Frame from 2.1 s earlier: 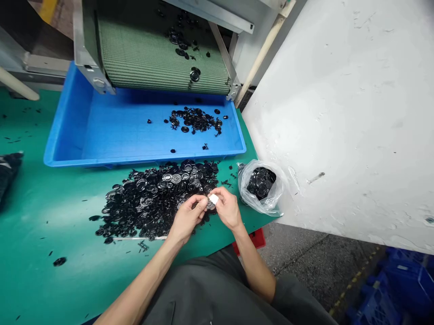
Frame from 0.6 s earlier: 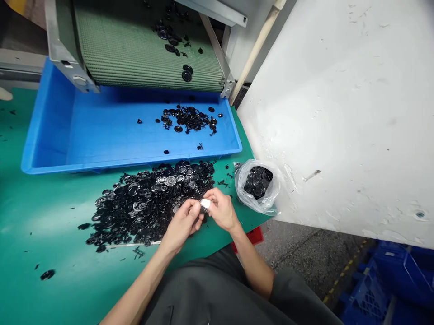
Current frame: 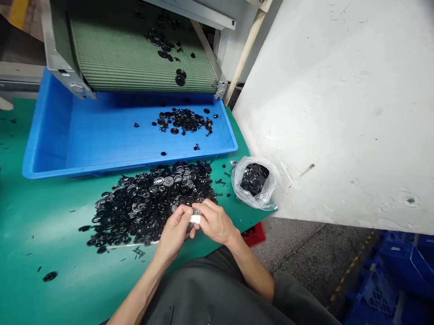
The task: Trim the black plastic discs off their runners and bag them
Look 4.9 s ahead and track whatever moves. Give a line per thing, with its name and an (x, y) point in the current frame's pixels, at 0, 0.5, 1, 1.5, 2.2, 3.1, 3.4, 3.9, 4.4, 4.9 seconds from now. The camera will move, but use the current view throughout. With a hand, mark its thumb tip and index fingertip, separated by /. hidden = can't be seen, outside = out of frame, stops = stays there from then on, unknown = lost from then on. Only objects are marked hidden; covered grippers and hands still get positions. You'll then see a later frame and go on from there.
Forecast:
handful of black plastic discs: hidden (188, 226) (187, 212) (188, 214) (184, 221) (188, 224) (189, 225) (184, 215) (187, 213) (188, 211)
black plastic disc: (196, 214) (193, 216) (190, 203) hidden hidden hidden hidden hidden hidden hidden
black plastic disc: hidden hidden hidden hidden (203, 196) (196, 205) (194, 218) hidden hidden hidden
black plastic disc: hidden hidden hidden hidden hidden hidden hidden hidden (207, 185) (197, 209)
left hand: (194, 208)/(192, 219) (193, 207)/(195, 221) (187, 199)/(192, 198) (188, 201)/(191, 200) (192, 203)/(192, 206) (195, 203)/(196, 213) (193, 205)/(192, 217) (186, 199)/(192, 198) (193, 195)/(195, 194) (197, 202)/(197, 212)
right hand: (198, 215)/(189, 207) (198, 213)/(186, 212) (212, 172)/(202, 163) (217, 180)/(206, 169) (208, 199)/(203, 188) (201, 207)/(192, 200) (199, 214)/(188, 209) (218, 183)/(209, 174) (212, 184)/(206, 179) (202, 213)/(196, 207)

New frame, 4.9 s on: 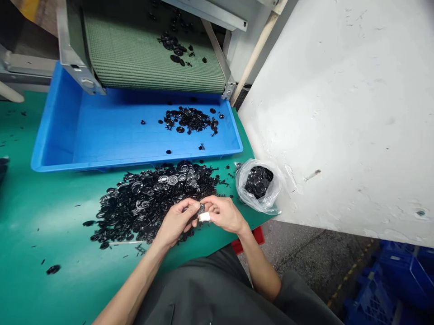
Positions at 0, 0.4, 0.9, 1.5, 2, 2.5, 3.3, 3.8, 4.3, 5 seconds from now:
handful of black plastic discs: (193, 211) (194, 209) (195, 207) (189, 215) (192, 229) (191, 222) (198, 215) (193, 236) (179, 228) (174, 228)
black plastic disc: hidden hidden hidden (210, 187) (198, 215) (195, 214) hidden hidden hidden hidden
black plastic disc: hidden hidden hidden hidden hidden hidden (211, 205) (203, 220) hidden hidden
left hand: (201, 203)/(200, 212) (198, 202)/(197, 214) (196, 197)/(199, 197) (198, 195)/(196, 201) (198, 211)/(198, 220) (196, 210)/(199, 211) (210, 203)/(209, 209) (204, 214)/(202, 225) (183, 211)/(189, 210) (181, 207)/(186, 209)
right hand: (206, 213)/(200, 207) (203, 207)/(196, 205) (213, 176)/(205, 168) (213, 184)/(207, 181) (202, 217)/(194, 213) (218, 206)/(208, 198) (216, 204)/(207, 199) (206, 218)/(195, 215) (203, 194)/(197, 192) (207, 198)/(198, 195)

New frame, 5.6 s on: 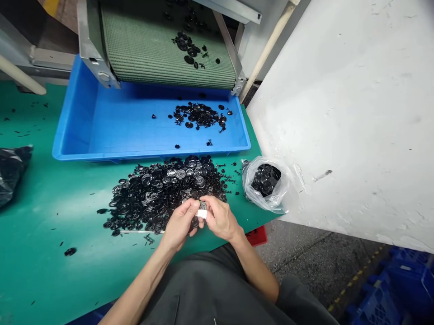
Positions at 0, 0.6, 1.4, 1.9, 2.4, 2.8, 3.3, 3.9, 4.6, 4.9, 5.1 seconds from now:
handful of black plastic discs: (195, 222) (185, 214) (192, 218) (196, 219) (194, 225) (195, 229) (193, 226) (182, 212) (193, 226) (185, 238) (184, 239)
black plastic disc: (202, 207) (187, 199) hidden hidden hidden hidden hidden hidden hidden hidden hidden
black plastic disc: hidden hidden (205, 194) (208, 199) (216, 197) (205, 209) (201, 210) hidden hidden hidden hidden
black plastic disc: hidden hidden hidden hidden hidden hidden hidden (204, 190) (205, 210) (199, 221) (198, 222)
left hand: (202, 202)/(201, 212) (187, 196)/(191, 191) (197, 197)/(198, 200) (199, 197)/(205, 204) (191, 197)/(205, 203) (205, 205)/(204, 209) (199, 204)/(198, 213) (185, 196)/(185, 196) (206, 205)/(202, 215) (202, 217)/(196, 229) (201, 213)/(197, 226)
right hand: (204, 210)/(199, 202) (206, 184)/(201, 180) (208, 193)/(207, 188) (208, 203)/(206, 193) (220, 198)/(212, 189) (208, 211)/(196, 203) (204, 207)/(194, 204) (211, 190)/(204, 191) (209, 213)/(200, 207) (201, 224)/(197, 221) (202, 215)/(194, 215)

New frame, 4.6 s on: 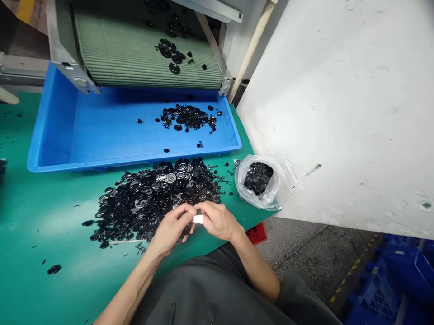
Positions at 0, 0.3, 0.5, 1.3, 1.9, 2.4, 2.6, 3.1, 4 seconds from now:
handful of black plastic discs: (186, 231) (178, 244) (176, 245) (181, 216) (181, 233) (169, 223) (165, 224) (171, 219) (188, 229)
black plastic disc: (198, 213) (193, 225) (192, 226) hidden hidden hidden hidden hidden hidden
black plastic disc: hidden hidden hidden (198, 197) (192, 218) hidden hidden hidden hidden
black plastic disc: hidden hidden hidden hidden (181, 198) (181, 198) (181, 198) (184, 197) (202, 216)
left hand: (198, 209)/(196, 219) (195, 221)/(189, 233) (193, 217)/(190, 230) (190, 200)/(190, 204) (193, 212)/(191, 222) (176, 203)/(180, 202) (166, 203)/(174, 204) (171, 201)/(178, 203) (203, 208)/(196, 219)
right hand: (202, 216)/(193, 211) (195, 227)/(191, 225) (195, 219)/(188, 219) (200, 193)/(198, 192) (198, 220)/(188, 214) (198, 196)/(188, 191) (196, 192)/(188, 188) (197, 192)/(190, 187) (205, 210)/(197, 208)

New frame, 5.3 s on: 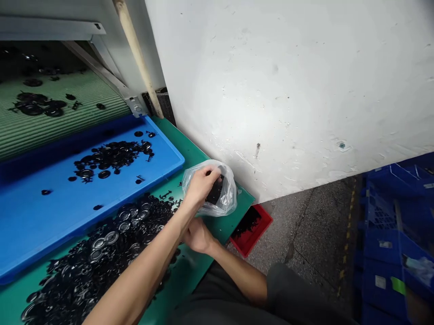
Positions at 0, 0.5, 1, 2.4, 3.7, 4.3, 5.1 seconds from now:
black plastic disc: hidden hidden hidden hidden (138, 253) (138, 278) (146, 273)
left hand: (221, 170)/(222, 178) (217, 170)/(226, 171) (149, 206)/(166, 198) (143, 280)/(155, 275) (113, 302)/(132, 288) (130, 279)/(142, 280) (147, 284)/(152, 269)
right hand: (183, 229)/(177, 232) (185, 230)/(174, 229) (191, 222)/(182, 224) (161, 275)/(140, 274) (149, 251)/(141, 250) (150, 268)/(132, 271) (152, 265)/(147, 264)

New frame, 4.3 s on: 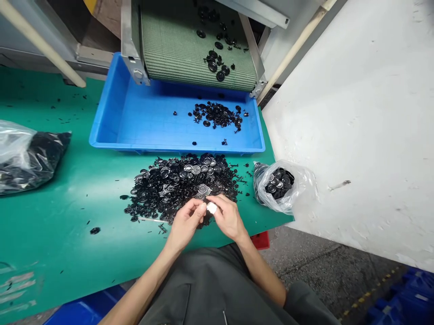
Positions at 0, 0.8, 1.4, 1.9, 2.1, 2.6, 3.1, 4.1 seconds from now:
black plastic disc: (207, 207) (210, 207) (210, 210) (202, 216) (204, 210) (187, 212) hidden hidden
black plastic disc: hidden hidden hidden hidden hidden (201, 195) (202, 217) (185, 214)
left hand: (207, 204)/(206, 210) (211, 215)/(213, 208) (208, 218)/(210, 217) (206, 222)/(203, 230) (203, 212)/(205, 220) (185, 205)/(192, 205) (200, 214)/(200, 223) (179, 203)/(189, 210)
right hand: (214, 206)/(204, 199) (216, 206)/(211, 202) (207, 212)/(208, 205) (204, 214)/(205, 217) (207, 210)/(203, 211) (209, 188)/(205, 187) (206, 219)/(197, 218) (210, 202)/(200, 204)

